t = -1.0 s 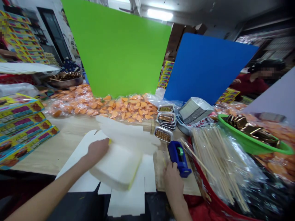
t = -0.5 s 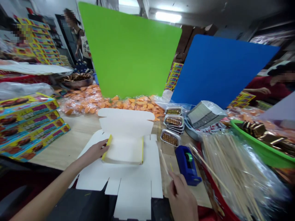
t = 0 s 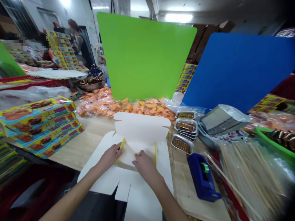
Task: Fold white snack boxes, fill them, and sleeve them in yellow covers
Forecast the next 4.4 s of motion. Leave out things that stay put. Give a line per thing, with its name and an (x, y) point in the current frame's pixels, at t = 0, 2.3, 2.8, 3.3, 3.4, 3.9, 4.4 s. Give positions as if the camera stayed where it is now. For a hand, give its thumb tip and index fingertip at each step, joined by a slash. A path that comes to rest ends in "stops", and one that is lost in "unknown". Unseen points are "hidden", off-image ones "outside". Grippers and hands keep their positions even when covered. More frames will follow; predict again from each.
yellow printed snack box with white inside: (138, 147) (150, 149) stops
wrapped wooden sticks: (131, 149) (141, 152) (141, 152) (141, 152) (141, 152) hidden hidden
foil tray with brown packet: (182, 145) (182, 145) (182, 145) (156, 160) stops
small clear bag of orange pieces: hidden hidden (118, 121) (106, 143) (123, 148) (138, 146) (139, 154)
left hand: (121, 149)/(123, 145) (98, 106)/(101, 109) (118, 118)/(119, 119) (97, 141)/(100, 139) (114, 150)/(119, 147) (138, 151)/(132, 140) (126, 128)/(123, 121)

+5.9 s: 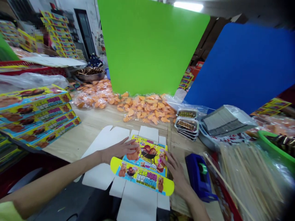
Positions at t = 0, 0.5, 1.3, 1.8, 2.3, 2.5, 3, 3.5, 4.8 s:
yellow printed snack box with white inside: (145, 163) (141, 158) (143, 148) stops
left hand: (131, 160)/(136, 152) (124, 159)/(132, 148) (129, 142)/(131, 142) (124, 136)/(123, 125) (122, 132)/(114, 143) (120, 133)/(114, 145) (121, 135)/(114, 146) (126, 139)/(129, 136) (120, 150)/(128, 141)
right hand: (162, 176)/(162, 158) (163, 164)/(160, 156) (167, 141)/(162, 144) (160, 157)/(161, 142) (160, 152)/(161, 142) (160, 153)/(161, 142) (160, 153)/(162, 142) (159, 144)/(162, 143) (160, 156)/(157, 146)

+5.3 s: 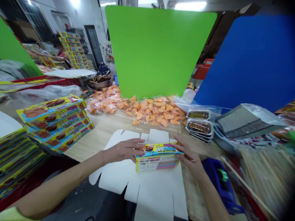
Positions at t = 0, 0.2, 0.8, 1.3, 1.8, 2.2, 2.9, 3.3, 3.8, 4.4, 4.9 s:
yellow printed snack box with white inside: (158, 157) (158, 156) (158, 156) (159, 156) (170, 158) (174, 163) (175, 165) (178, 166) (172, 161) (165, 155) (63, 99)
strip of clear tape: hidden hidden hidden hidden hidden (233, 182) (232, 191) (227, 202) (174, 164) hidden hidden
left hand: (135, 159)/(146, 152) (136, 164)/(149, 158) (137, 165)/(144, 168) (140, 172)/(145, 167) (156, 168)/(159, 164) (155, 162)/(164, 162) (156, 164)/(165, 162) (156, 163)/(165, 162) (160, 161)/(165, 160) (159, 164)/(163, 161) (82, 114)/(90, 110)
right hand: (177, 154)/(174, 145) (178, 157)/(175, 148) (179, 156)/(174, 149) (179, 158)/(175, 150) (180, 152)/(181, 141) (228, 186)/(225, 179) (238, 197)/(232, 198) (230, 205)/(229, 208) (178, 160)/(182, 155) (166, 157)/(171, 163) unknown

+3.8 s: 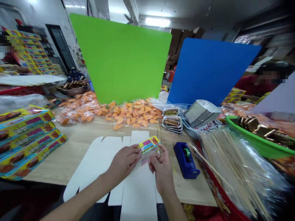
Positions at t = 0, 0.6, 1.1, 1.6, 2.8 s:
yellow printed snack box with white inside: (144, 152) (139, 149) (22, 112) outside outside
flat white cardboard box blank: (122, 174) (122, 174) (122, 174) (122, 174) (116, 171)
left hand: (139, 158)/(143, 156) (138, 161)/(143, 157) (48, 126)/(60, 120) (36, 139)/(43, 132) (88, 145)/(83, 147)
right hand: (153, 152)/(157, 148) (144, 153)/(150, 158) unknown

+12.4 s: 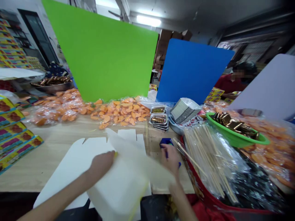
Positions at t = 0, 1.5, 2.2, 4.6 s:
second yellow snack box with white inside: (124, 178) (123, 146) (124, 145) (134, 136)
foil tray with brown packet: (159, 120) (159, 120) (164, 126) hidden
left hand: (108, 158)/(112, 157) (111, 152)/(114, 144) (118, 158)/(123, 154) (80, 114)/(79, 116)
right hand: (165, 147)/(165, 143) (160, 123)/(163, 122) (173, 127)/(173, 129) unknown

